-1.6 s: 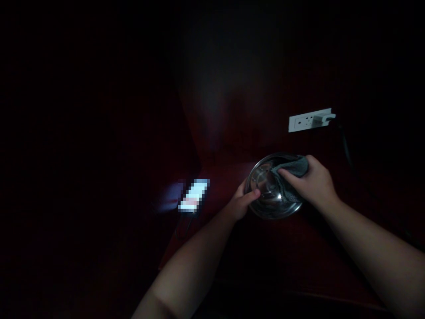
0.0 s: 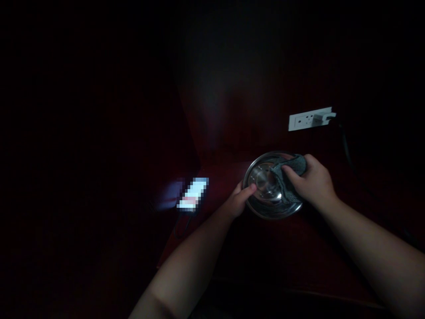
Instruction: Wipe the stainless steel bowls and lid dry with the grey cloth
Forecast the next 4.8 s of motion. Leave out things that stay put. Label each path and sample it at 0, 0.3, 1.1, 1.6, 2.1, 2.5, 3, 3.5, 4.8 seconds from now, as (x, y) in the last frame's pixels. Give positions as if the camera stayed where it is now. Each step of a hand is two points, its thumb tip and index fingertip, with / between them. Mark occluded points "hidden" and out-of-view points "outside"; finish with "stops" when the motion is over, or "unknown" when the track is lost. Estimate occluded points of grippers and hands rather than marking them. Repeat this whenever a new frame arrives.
left hand: (256, 186)/(263, 177) (255, 184)/(263, 178) (254, 181)/(261, 174) (253, 181)/(259, 175) (253, 181)/(262, 175) (251, 181)/(259, 175) (250, 180)/(260, 176) (245, 174)/(255, 169) (241, 175)/(259, 175)

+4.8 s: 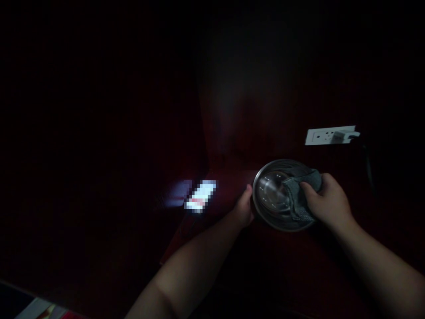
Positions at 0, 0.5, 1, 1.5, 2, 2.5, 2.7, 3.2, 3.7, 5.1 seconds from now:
left hand: (252, 183)/(271, 186) (256, 184)/(264, 182) (259, 185)/(264, 180) (263, 187)/(269, 182) (260, 191)/(262, 181) (267, 198)/(267, 185) (267, 204)/(268, 184) (262, 193)/(262, 179) (261, 191)/(262, 186) (257, 187)/(260, 179)
right hand: (300, 183)/(309, 185) (293, 186)/(301, 180) (294, 187)/(303, 182) (295, 186)/(307, 184) (300, 182)/(310, 182) (297, 183)/(309, 183) (295, 183)/(308, 182) (299, 181)/(310, 183) (301, 182)/(310, 183) (300, 182)/(304, 182)

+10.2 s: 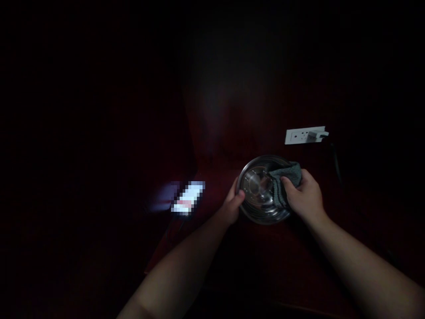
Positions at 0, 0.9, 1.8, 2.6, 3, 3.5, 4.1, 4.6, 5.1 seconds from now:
left hand: (242, 188)/(247, 173) (248, 191)/(254, 177) (245, 196)/(255, 183) (244, 192)/(249, 182) (241, 190)/(249, 183) (240, 189)/(246, 182) (242, 189)/(249, 183) (242, 188)/(252, 185) (244, 189)/(255, 188)

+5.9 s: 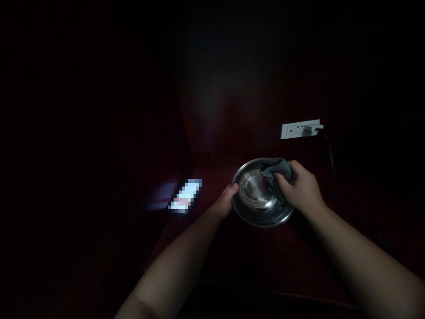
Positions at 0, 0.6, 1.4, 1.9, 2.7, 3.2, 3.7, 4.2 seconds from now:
left hand: (237, 184)/(250, 189) (237, 185)/(250, 189) (232, 181)/(240, 173) (234, 180)/(241, 170) (235, 179)/(242, 170) (235, 178)/(243, 172) stops

